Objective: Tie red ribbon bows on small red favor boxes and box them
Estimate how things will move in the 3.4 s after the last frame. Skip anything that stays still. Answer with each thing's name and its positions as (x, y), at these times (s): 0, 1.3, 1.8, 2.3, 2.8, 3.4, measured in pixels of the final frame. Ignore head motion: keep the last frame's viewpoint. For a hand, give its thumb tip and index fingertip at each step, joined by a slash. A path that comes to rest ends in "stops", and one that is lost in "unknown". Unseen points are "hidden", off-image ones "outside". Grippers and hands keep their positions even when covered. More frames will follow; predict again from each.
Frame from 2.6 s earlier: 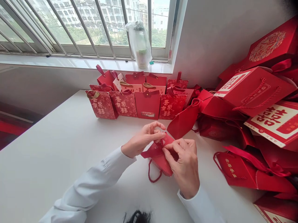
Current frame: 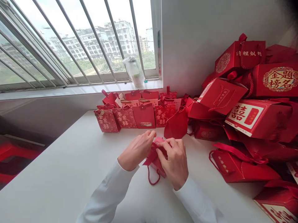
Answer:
small red favor box with ribbon bow: (157, 158) (158, 155) (157, 154) (161, 155) (166, 159) (168, 162)
left hand: (145, 142)/(152, 145) (156, 135)/(157, 138) (157, 136)/(156, 140) (159, 138)/(156, 138) (158, 148)/(162, 140) (179, 164)/(170, 136)
right hand: (160, 147)/(157, 146) (163, 149)/(164, 153) (164, 149)/(164, 152) (165, 150)/(167, 147) (175, 153)/(176, 145) (194, 160)/(192, 163)

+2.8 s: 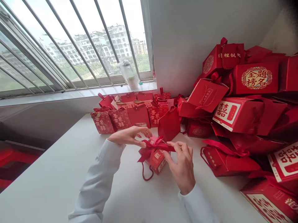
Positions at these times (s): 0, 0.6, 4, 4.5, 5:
left hand: (148, 146)/(153, 139) (168, 161)/(161, 136) (144, 146)/(148, 145) (235, 167)/(230, 133) (217, 157)/(208, 135)
right hand: (165, 151)/(167, 143) (181, 156)/(181, 159) (175, 185)/(170, 184) unknown

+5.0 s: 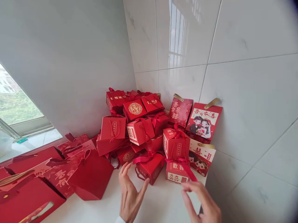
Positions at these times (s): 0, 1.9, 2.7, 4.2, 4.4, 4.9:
small red favor box with ribbon bow: (176, 144) hidden outside outside outside outside
left hand: (146, 178)/(132, 164) outside outside outside outside outside

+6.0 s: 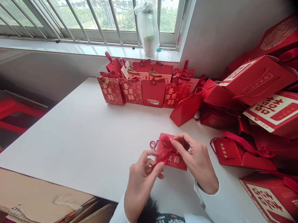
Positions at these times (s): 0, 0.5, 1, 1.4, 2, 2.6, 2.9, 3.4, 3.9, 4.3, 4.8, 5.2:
small red favor box with ribbon bow: (171, 152) (172, 151) (171, 150) (175, 150) (172, 153) (172, 153) (172, 152) (174, 151) (175, 153) (176, 153) (179, 154) (181, 156)
left hand: (163, 161)/(159, 157) (163, 161)/(162, 165) (159, 153)/(161, 151) (173, 143)/(173, 149) (167, 143)/(169, 143) (166, 136)/(166, 144) (166, 136)/(165, 141) (178, 159)/(184, 162) (168, 141)/(167, 144) (166, 143)/(167, 145) (167, 144)/(166, 147) (172, 142)/(171, 145)
right hand: (175, 140)/(175, 145) (183, 159)/(182, 161) (183, 163)/(182, 166) (179, 164)/(180, 171) (178, 172)/(178, 174) (175, 167)/(180, 178) (177, 169)/(177, 175) (184, 149)/(181, 148) (185, 154)/(182, 157) (187, 157)/(185, 161) (188, 162)/(185, 169) (186, 165)/(183, 170)

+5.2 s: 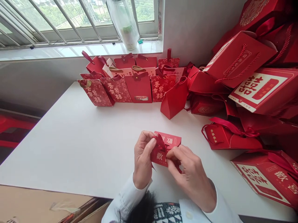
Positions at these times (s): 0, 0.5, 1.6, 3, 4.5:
small red favor box with ribbon bow: (165, 149) (170, 153) (168, 153) (168, 153) (170, 155)
left hand: (155, 138)/(155, 141) (161, 143)/(171, 138) (165, 146)/(166, 148) (161, 148)/(161, 142) (154, 143)/(157, 145)
right hand: (172, 157)/(169, 163) (178, 157)/(180, 152) (176, 153)/(174, 154) (178, 149)/(178, 157) (179, 153)/(177, 160)

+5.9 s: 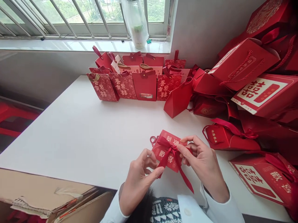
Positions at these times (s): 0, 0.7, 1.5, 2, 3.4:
left hand: (164, 166)/(156, 165) (161, 168)/(159, 167) (159, 166)/(157, 168) (172, 163)/(183, 160) (180, 164)/(169, 165)
right hand: (177, 145)/(180, 145) (176, 144)/(179, 149) (186, 140)/(187, 138) (173, 145)/(172, 145) (170, 141)/(174, 148)

